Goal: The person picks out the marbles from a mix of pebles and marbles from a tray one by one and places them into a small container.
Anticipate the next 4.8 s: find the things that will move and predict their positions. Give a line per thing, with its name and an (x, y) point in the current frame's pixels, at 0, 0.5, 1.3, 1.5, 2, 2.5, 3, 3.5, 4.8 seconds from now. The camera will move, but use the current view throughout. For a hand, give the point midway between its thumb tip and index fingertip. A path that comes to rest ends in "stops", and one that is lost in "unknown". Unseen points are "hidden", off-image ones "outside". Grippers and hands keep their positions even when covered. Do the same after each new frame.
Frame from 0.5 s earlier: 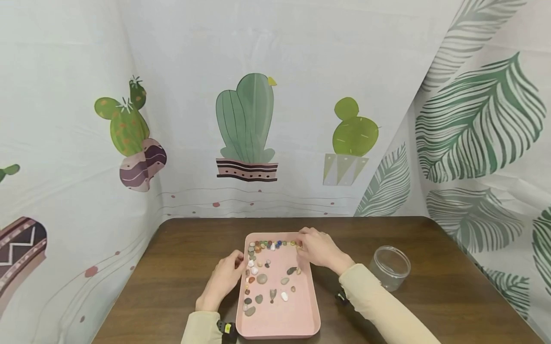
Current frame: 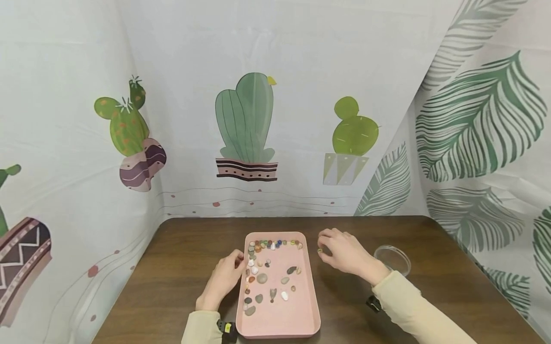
yellow-green glass marble: (319, 251) (347, 254) (393, 254) (394, 256) (392, 259) (389, 261) hidden hidden (388, 267)
right hand: (323, 254) (351, 256) (395, 256) (397, 258) (395, 261) (392, 262) (388, 262) (386, 256) (306, 244)

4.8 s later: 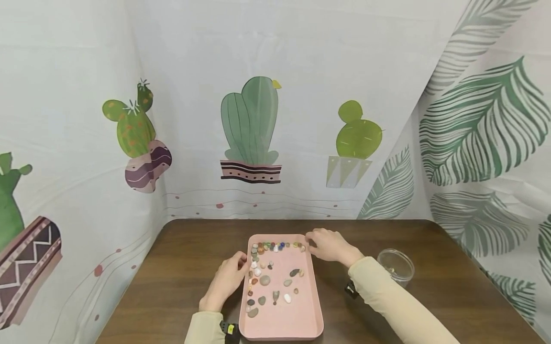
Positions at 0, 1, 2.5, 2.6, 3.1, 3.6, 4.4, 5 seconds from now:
pale green glass marble: (295, 245) (295, 245) (319, 242) (323, 243) (342, 245) (364, 251) (393, 251) (391, 260)
right hand: (309, 246) (302, 250) (321, 243) (324, 244) (345, 247) (367, 253) (398, 254) (395, 261)

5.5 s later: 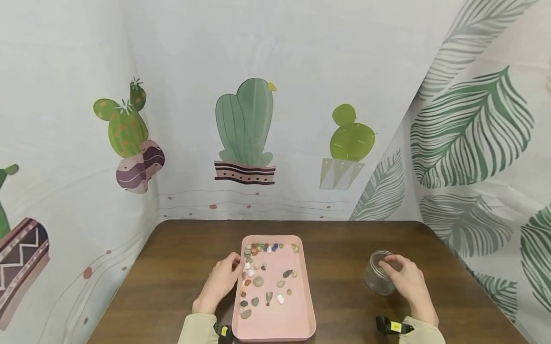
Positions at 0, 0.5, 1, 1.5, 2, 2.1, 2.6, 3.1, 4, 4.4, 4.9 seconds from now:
amber glass marble: (293, 246) (293, 246) (293, 246) (293, 246) (293, 246) (293, 246) hidden hidden (299, 242) (315, 238) (341, 231)
right hand: (386, 261) (389, 259) (390, 241) (331, 238) (304, 240) (301, 241) (294, 244) (295, 249) (300, 243) (315, 240) (343, 233)

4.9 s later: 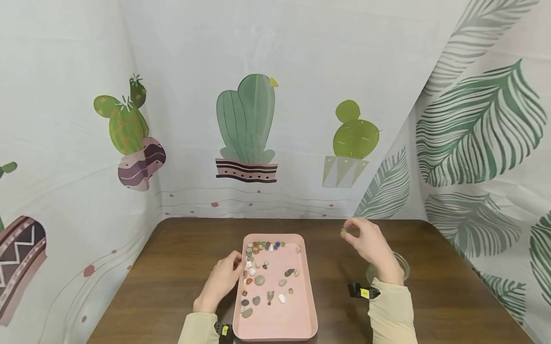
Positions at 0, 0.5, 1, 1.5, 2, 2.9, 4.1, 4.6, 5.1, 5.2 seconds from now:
amber glass marble: (343, 230) (375, 234) (392, 245) (391, 256) hidden hidden (387, 290) stops
right hand: (345, 232) (378, 235) (394, 247) (393, 259) (392, 259) (352, 234) (288, 246) stops

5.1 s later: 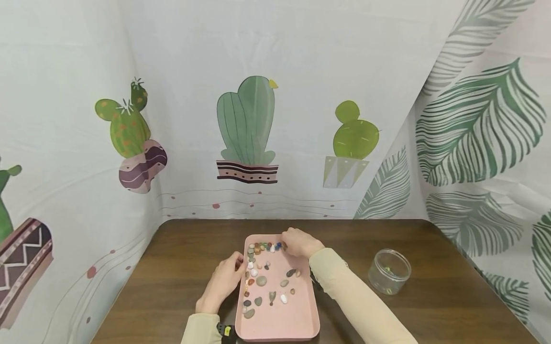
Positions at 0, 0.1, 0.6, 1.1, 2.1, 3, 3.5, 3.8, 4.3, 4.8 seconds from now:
gray-green glass marble: (284, 245) (284, 245) (287, 240) (305, 246) (352, 250) (389, 257) (393, 259) (391, 260) hidden hidden
right hand: (288, 248) (288, 249) (289, 245) (308, 249) (354, 254) (391, 259) (394, 260) (392, 262) (389, 263) (392, 258)

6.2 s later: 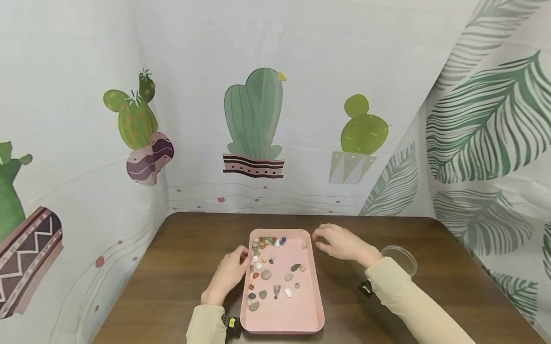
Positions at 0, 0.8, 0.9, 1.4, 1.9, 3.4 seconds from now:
blue glass marble: (283, 239) (284, 239) (284, 240) (283, 243) (286, 245) (363, 245)
right hand: (317, 243) (286, 242) (285, 242) (285, 247) (287, 250) (364, 249)

